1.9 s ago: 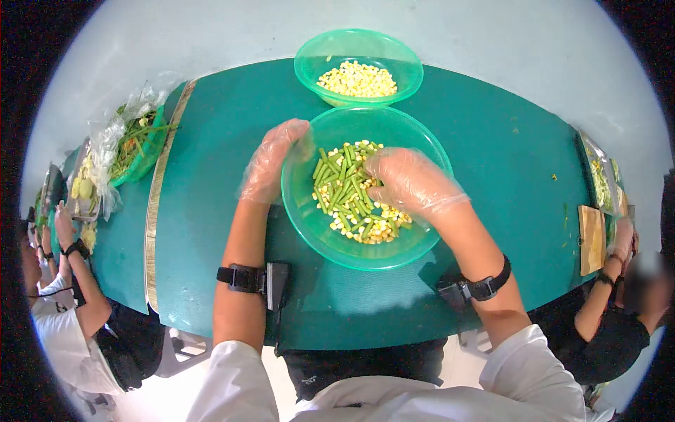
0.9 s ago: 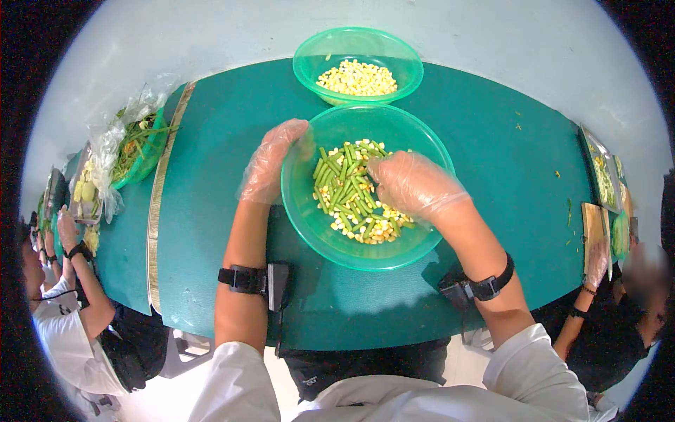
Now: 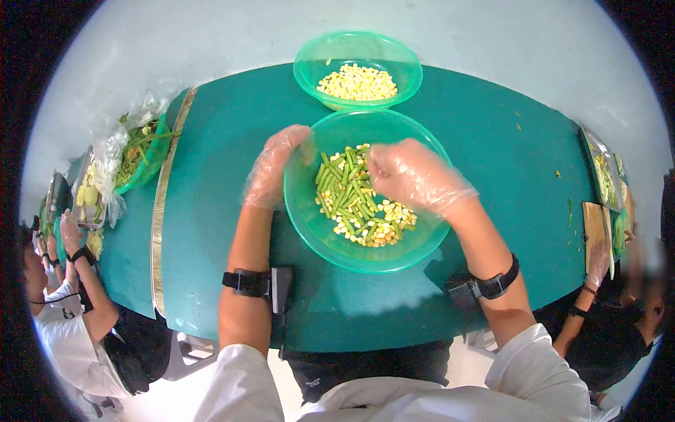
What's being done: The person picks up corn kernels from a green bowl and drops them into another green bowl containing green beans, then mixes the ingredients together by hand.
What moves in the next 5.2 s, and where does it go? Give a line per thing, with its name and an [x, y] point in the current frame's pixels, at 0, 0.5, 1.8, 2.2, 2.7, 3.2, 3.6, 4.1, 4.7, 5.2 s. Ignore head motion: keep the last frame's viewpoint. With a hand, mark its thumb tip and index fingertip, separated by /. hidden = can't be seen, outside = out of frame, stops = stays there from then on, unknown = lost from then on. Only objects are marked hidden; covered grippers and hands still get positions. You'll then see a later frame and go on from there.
pinch of yellow corn kernels: [371, 158] [402, 107] hidden hidden hidden hidden hidden hidden hidden hidden
right hand: [381, 172]/[381, 169] [403, 114]/[404, 111] [432, 95]/[432, 95] [428, 126]/[427, 118] [431, 136]/[432, 132] [446, 51]/[437, 41] unknown

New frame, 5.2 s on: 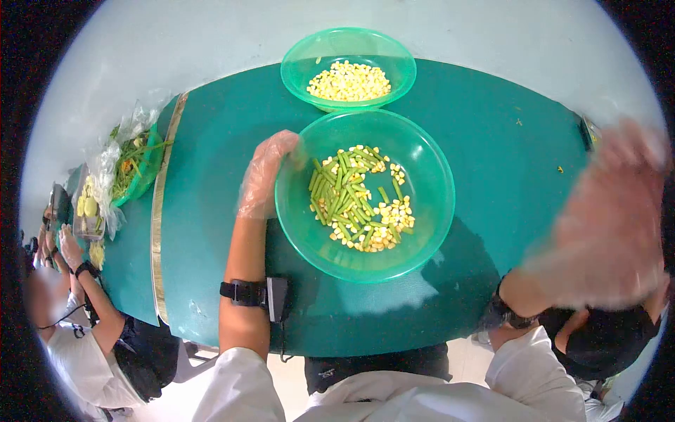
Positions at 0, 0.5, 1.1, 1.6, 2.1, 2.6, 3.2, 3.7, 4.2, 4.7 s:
yellow corn kernel: hidden hidden hidden [366, 184] [364, 126] [387, 107] [387, 107] [387, 109] hidden hidden
right hand: [611, 131]/[625, 134] [395, 202]/[396, 199] [386, 206]/[383, 204] [391, 201]/[390, 199] [393, 104]/[392, 104] [399, 76]/[394, 74] [388, 113]/[386, 100] [388, 116]/[390, 111] [430, 76]/[427, 72] [371, 148]/[366, 144]

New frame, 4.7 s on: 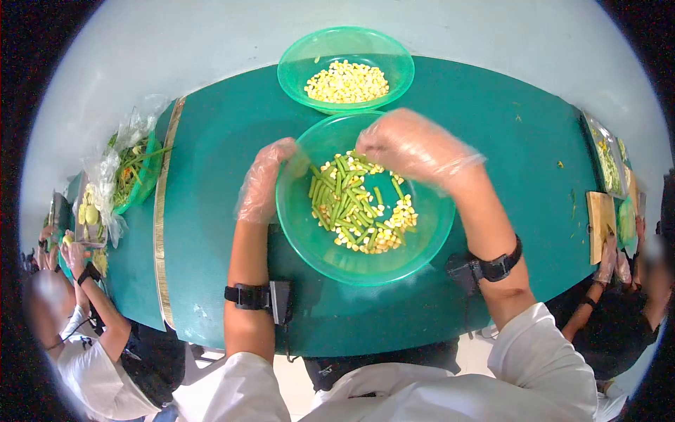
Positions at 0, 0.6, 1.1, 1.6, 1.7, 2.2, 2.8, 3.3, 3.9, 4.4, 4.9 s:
pinch of yellow corn kernels: hidden [354, 160] [376, 65] hidden hidden hidden hidden hidden hidden hidden hidden
left hand: [286, 145]/[298, 160] [284, 145]/[297, 150] [286, 148]/[296, 151] [281, 151]/[290, 145] [282, 151]/[290, 144] [282, 150]/[289, 144] [288, 145]/[295, 158] [287, 152]/[293, 157] [285, 145]/[298, 160] [287, 148]/[297, 164] [285, 144]/[296, 156]
right hand: [373, 151]/[368, 147] [371, 172]/[372, 168] [386, 83]/[382, 65] [650, 275]/[658, 298] unknown

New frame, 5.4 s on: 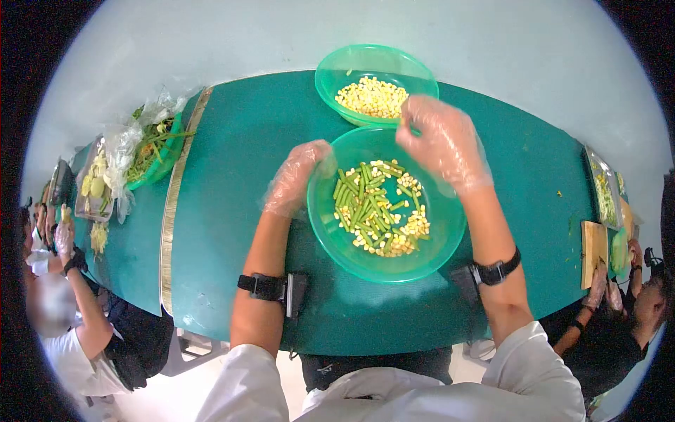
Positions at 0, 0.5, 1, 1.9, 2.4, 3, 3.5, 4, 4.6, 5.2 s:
left hand: [323, 149]/[324, 167] [321, 146]/[329, 150] [424, 105]/[420, 83] [456, 137]/[451, 122] [438, 127]/[436, 118] [460, 115]/[466, 123] [479, 133]/[495, 130] [463, 143]/[478, 86] [460, 147]/[484, 106] [295, 114]/[301, 114]
right hand: [410, 126]/[415, 119] [521, 105]/[474, 67] [587, 137]/[460, 96] [612, 224]/[443, 122] [592, 238]/[430, 124] [608, 204]/[439, 143] [614, 217]/[450, 145] [619, 199]/[457, 114] [631, 219]/[481, 101] unknown

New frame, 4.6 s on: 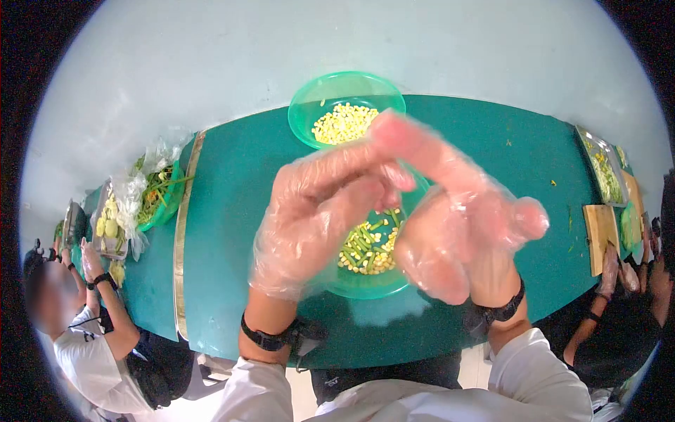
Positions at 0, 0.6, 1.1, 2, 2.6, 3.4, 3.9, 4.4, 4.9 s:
pinch of yellow corn kernels: hidden hidden hidden hidden hidden hidden hidden [370, 203] [358, 123]
left hand: [363, 174]/[386, 128] [274, 153]/[281, 151] [278, 153]/[283, 153] [280, 152]/[285, 153] [282, 153]/[284, 153] stops

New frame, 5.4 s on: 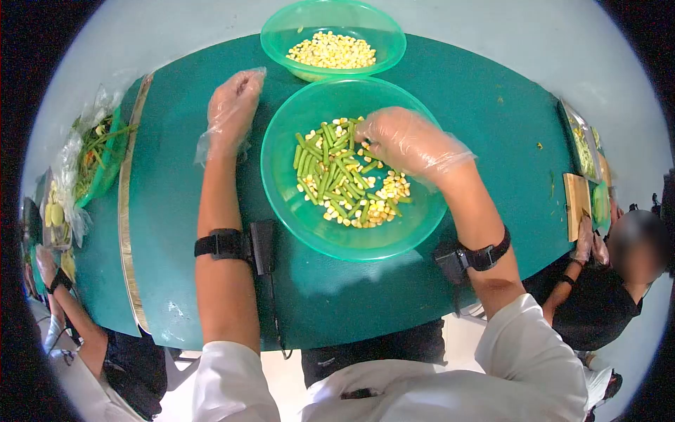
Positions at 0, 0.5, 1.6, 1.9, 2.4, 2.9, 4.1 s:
right hand: [376, 146]/[366, 137] [378, 150]/[372, 142] [383, 146]/[377, 139] [382, 146]/[378, 137] [385, 139]/[383, 133] [421, 48]/[421, 36] unknown

